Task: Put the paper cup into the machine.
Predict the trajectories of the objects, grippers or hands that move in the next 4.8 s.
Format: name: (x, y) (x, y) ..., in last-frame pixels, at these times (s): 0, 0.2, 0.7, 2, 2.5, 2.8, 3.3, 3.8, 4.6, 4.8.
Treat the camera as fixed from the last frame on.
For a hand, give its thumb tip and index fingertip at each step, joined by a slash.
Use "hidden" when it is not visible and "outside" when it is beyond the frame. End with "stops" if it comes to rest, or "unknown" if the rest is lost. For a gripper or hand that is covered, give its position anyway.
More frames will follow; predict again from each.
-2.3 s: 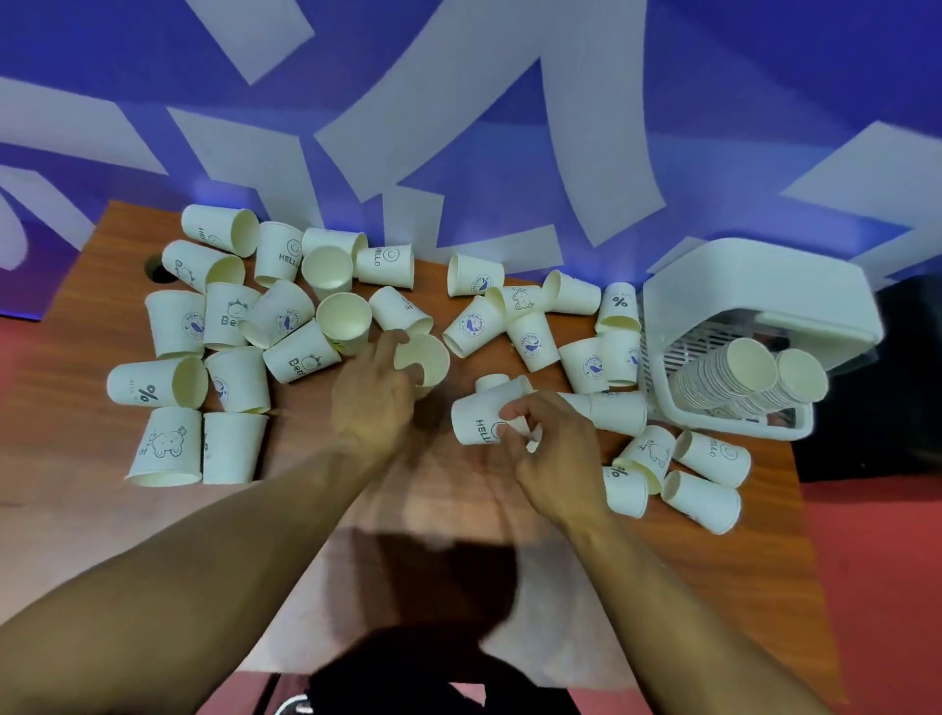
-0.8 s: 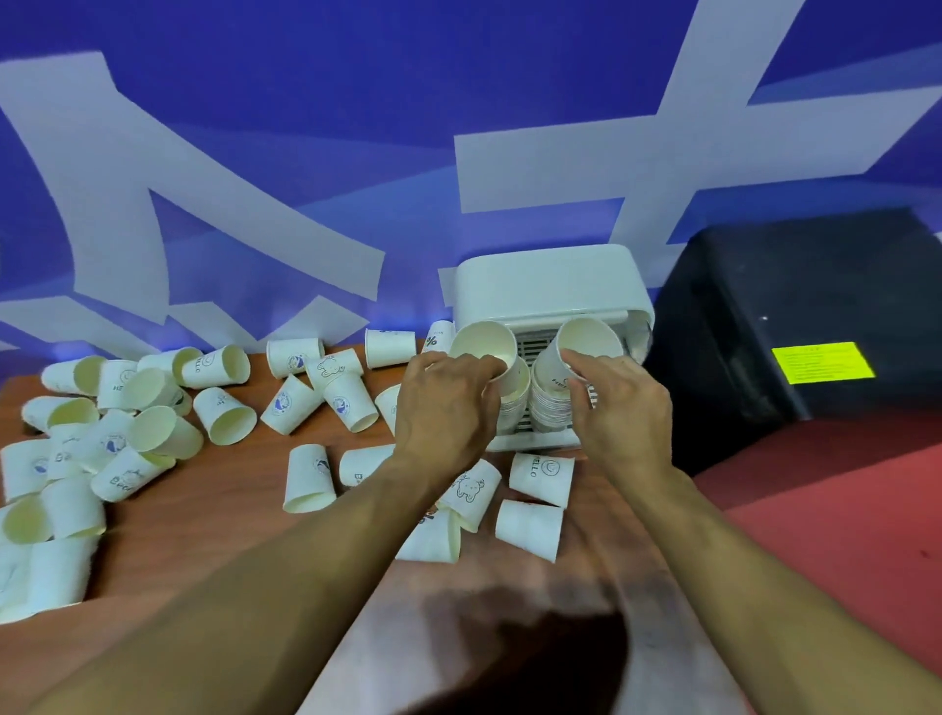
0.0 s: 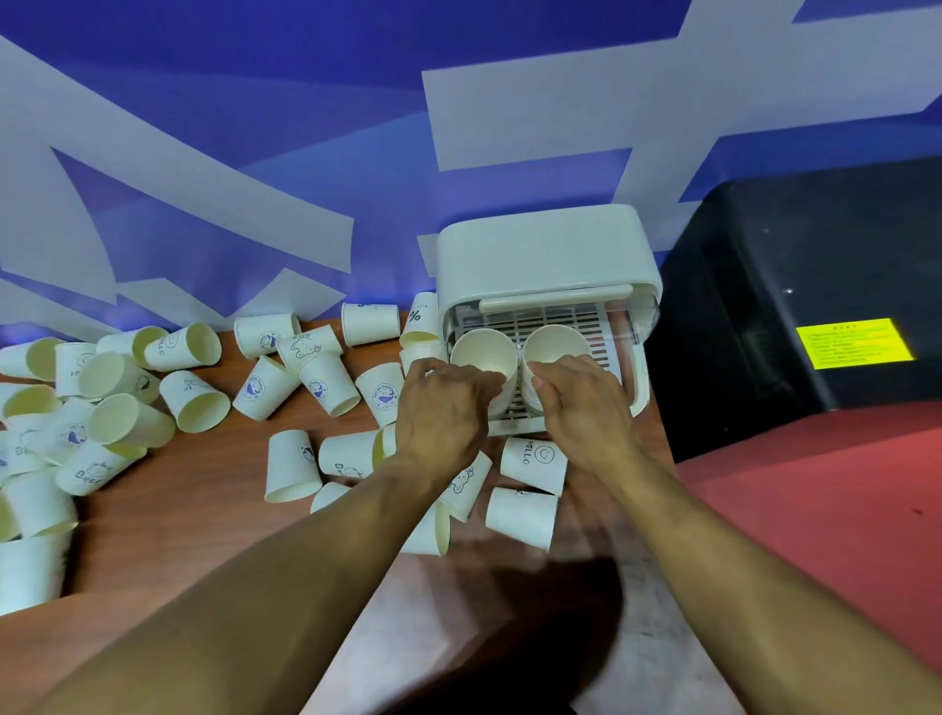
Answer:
white paper cup with black lettering: (97, 466) (97, 466) (97, 466) (97, 466) (110, 444) (104, 436) (89, 419) (308, 359) (488, 350) (489, 355)
white paper cup with percent sign: (130, 422) (130, 422) (130, 422) (130, 422) (147, 417) (155, 423) (159, 420) (408, 362) (558, 344) (553, 348)
left hand: (473, 404)/(489, 394) (474, 404)/(494, 397) (455, 431)/(445, 391) (50, 492)/(58, 461) (104, 474)/(120, 443) unknown
right hand: (546, 379)/(533, 370) (543, 378)/(534, 384) (506, 387)/(508, 362) (74, 486)/(91, 465) (115, 460)/(127, 446) (123, 454)/(132, 448) (118, 456)/(107, 441) (398, 417)/(392, 407) (554, 383)/(554, 387) (555, 379)/(558, 395)

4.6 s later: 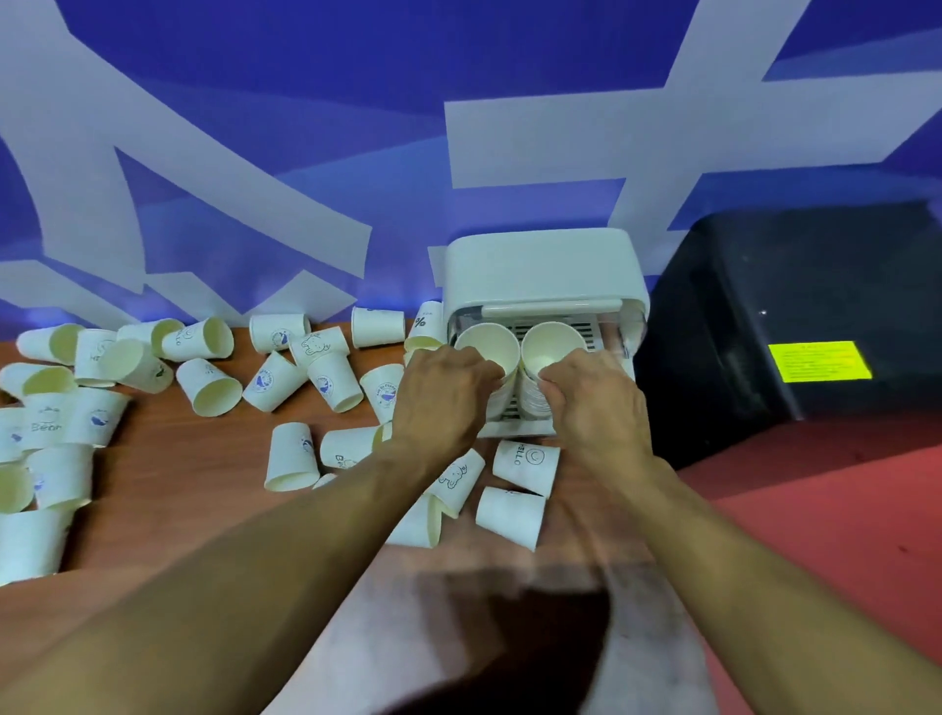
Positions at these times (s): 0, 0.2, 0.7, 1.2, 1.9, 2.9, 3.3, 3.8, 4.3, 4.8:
white paper cup with animal drawing: outside outside outside outside outside outside outside (30, 463) (291, 356) (531, 385)
white paper cup with small black print: (29, 545) (29, 545) (29, 545) (29, 545) (29, 545) (48, 540) (46, 549) (75, 461) (388, 370) (635, 381)
left hand: (482, 377)/(487, 388) (484, 384)/(491, 392) (498, 371)/(499, 374) (491, 389)/(490, 364) (172, 466)/(163, 441) outside outside outside (256, 407)/(256, 398) (532, 429)/(531, 426)
right hand: (546, 382)/(546, 387) (547, 380)/(549, 396) (543, 375)/(545, 382) (535, 389)/(536, 370) (190, 446)/(185, 425) outside/(2, 517) outside (15, 485)/(2, 467) (373, 416)/(373, 406) (641, 416)/(640, 409)

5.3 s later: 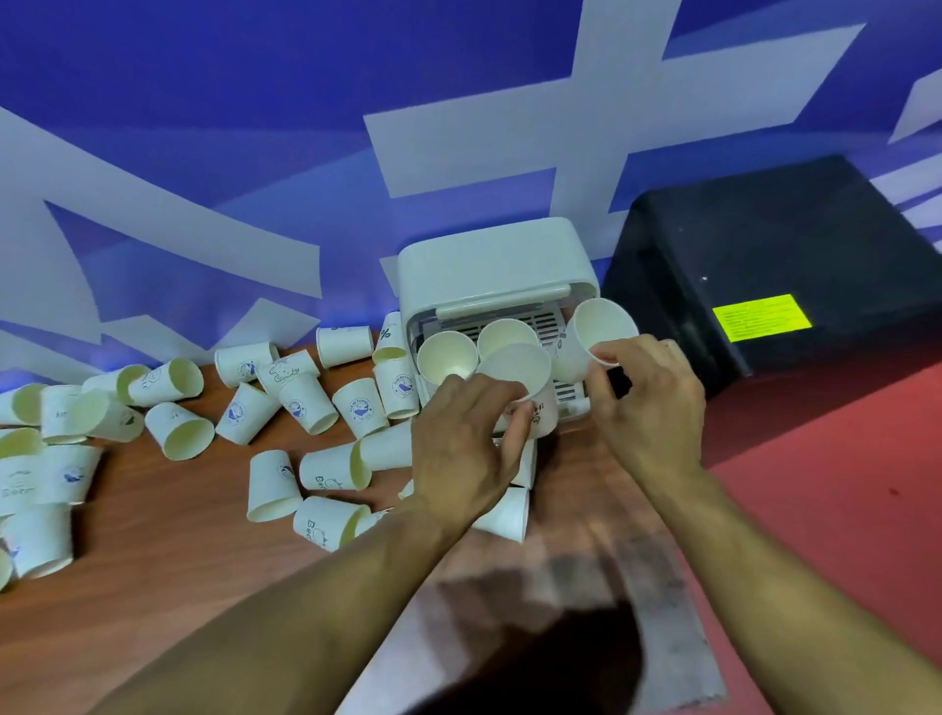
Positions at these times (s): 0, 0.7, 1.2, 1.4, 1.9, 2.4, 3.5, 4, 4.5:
white paper cup with animal drawing: (520, 382) (561, 351) (573, 332) (574, 334) (576, 342) (558, 356) hidden hidden hidden
white paper cup with small black print: (595, 338) (622, 339) (631, 348) (628, 349) (632, 346) (595, 328) (543, 342) stops
left hand: (523, 400)/(517, 395) (564, 381)/(561, 381) (552, 385)/(555, 376) (544, 392)/(546, 386) (584, 378)/(582, 390) (559, 411)/(565, 418) (466, 401)/(401, 369) (473, 385)/(430, 360) (477, 370)/(437, 348)
right hand: (601, 364)/(597, 357) (621, 368)/(620, 357) (628, 386)/(625, 376) (624, 389)/(620, 381) (627, 390)/(622, 381) (597, 368)/(594, 360) (526, 387)/(546, 352) (487, 387)/(520, 341) (486, 368)/(519, 323)

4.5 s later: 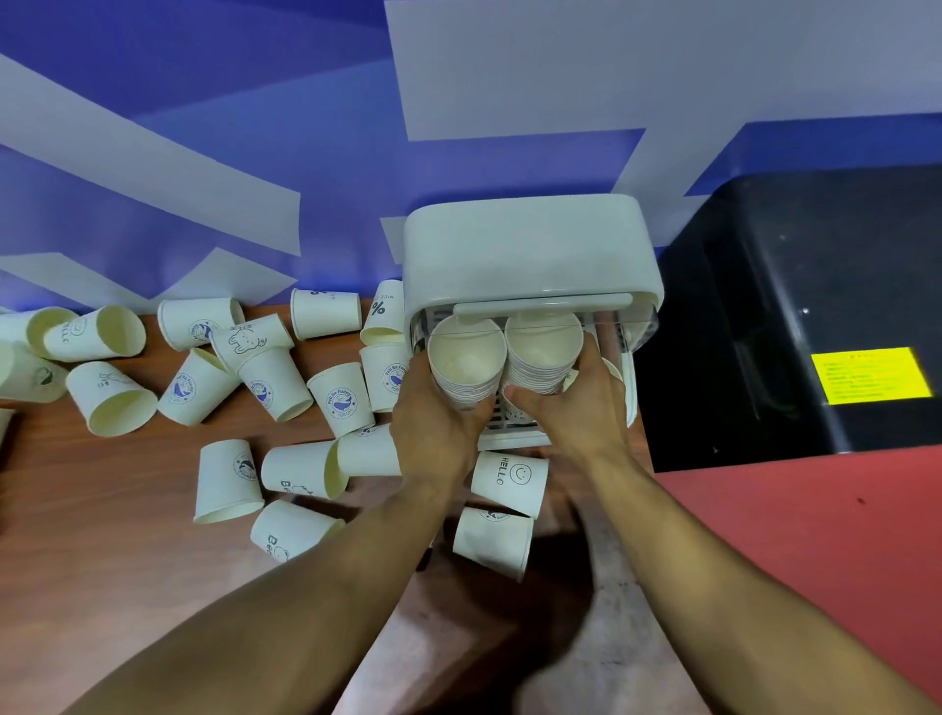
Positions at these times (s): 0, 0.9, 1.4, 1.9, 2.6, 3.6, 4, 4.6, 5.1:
stack of nested paper cups: (467, 358) (468, 345) (469, 343) (469, 334) (461, 319) (460, 319) (459, 317) (462, 319) (461, 328)
stack of nested paper cups: (540, 352) (542, 342) (542, 337) (540, 330) (530, 320) (527, 326) (527, 322) (531, 325) (531, 330)
left hand: (496, 386)/(448, 350) (501, 370)/(449, 328) (492, 365)/(448, 329) (490, 351)/(443, 321) (485, 326)/(449, 292) (488, 329)/(451, 289) (484, 335)/(450, 295) (481, 340)/(448, 332) (485, 385)/(452, 378)
right hand: (509, 387)/(556, 332) (504, 372)/(560, 322) (505, 362)/(558, 319) (501, 351)/(542, 331) (499, 338)/(545, 303) (498, 341)/(530, 310) (501, 340)/(530, 312) (504, 347)/(541, 310) (511, 388)/(553, 353)

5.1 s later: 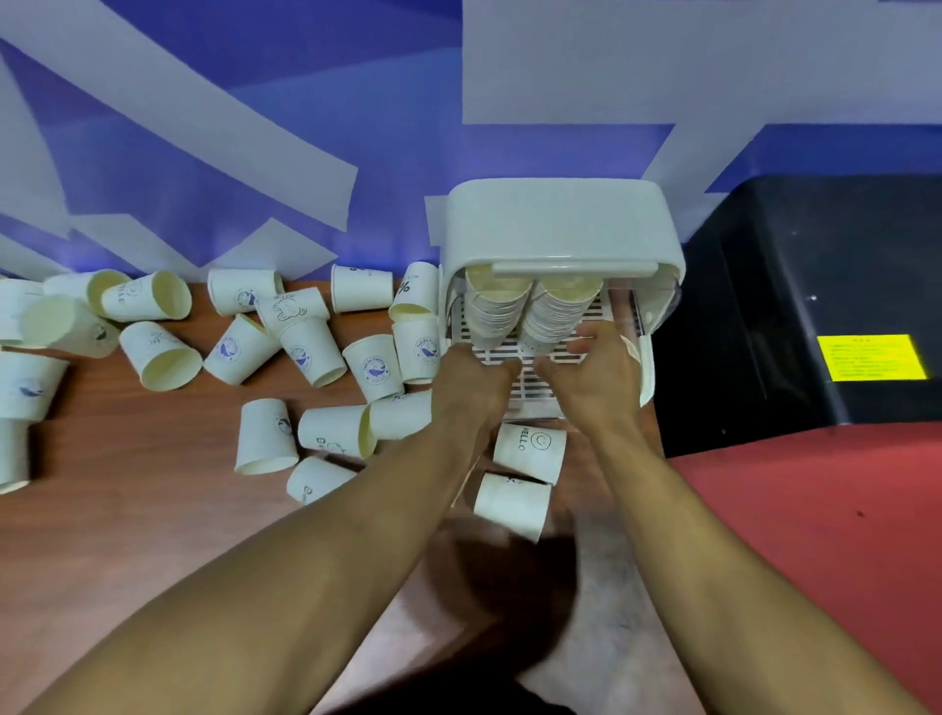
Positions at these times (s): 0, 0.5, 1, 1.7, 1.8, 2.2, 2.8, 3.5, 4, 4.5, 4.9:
white paper cup with blue logo: (265, 436) (265, 436) (256, 434) (257, 417) (267, 411) (404, 347) (541, 359) (548, 369) stops
white paper cup with Bear print: (336, 431) (336, 431) (335, 430) (318, 399) (334, 389) (512, 359) (656, 350) (650, 346) (621, 347) (603, 358) (610, 364)
left hand: (513, 355)/(481, 349) (353, 437)/(340, 424) (243, 468)/(249, 471) (223, 432)/(214, 438) (227, 423)/(209, 430) (378, 374)/(372, 364) (546, 388)/(550, 382) (551, 389)/(538, 386) (549, 390)/(534, 383) (513, 395)/(503, 388) (446, 468)/(447, 457)
right hand: (537, 358)/(576, 329) (346, 432)/(370, 400) (303, 445)/(326, 436) (298, 419)/(298, 414) (315, 411)/(321, 410) (516, 390)/(531, 378) (668, 381)/(676, 373) (658, 374)/(661, 362) (615, 374)/(615, 361) (590, 386)/(587, 375) (535, 477)/(545, 458)

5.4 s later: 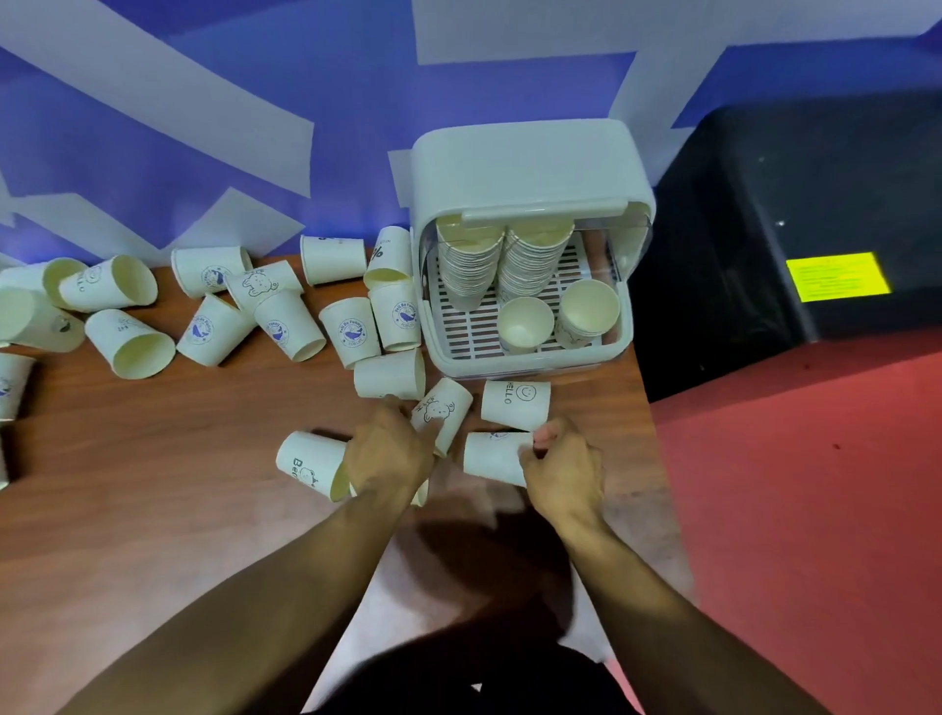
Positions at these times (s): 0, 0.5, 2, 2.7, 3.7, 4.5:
white paper cup with animal drawing: (443, 413) (462, 401) (525, 324) hidden hidden hidden
white paper cup with blue logo: (497, 457) (518, 440) (595, 299) (531, 297) (525, 318) (515, 332)
white paper cup with Deer print: (313, 463) (313, 463) (313, 463) (313, 463) (313, 463) (334, 458)
left hand: (436, 415)/(409, 413) (450, 396)/(411, 380) (497, 347)/(520, 334) (443, 346)/(439, 340) (380, 389)/(376, 385) (346, 479)/(342, 438)
right hand: (527, 444)/(538, 433) (537, 434)/(550, 421) (609, 311)/(619, 295) (529, 334)/(515, 320) (512, 349)/(508, 333) (344, 608)/(323, 590)

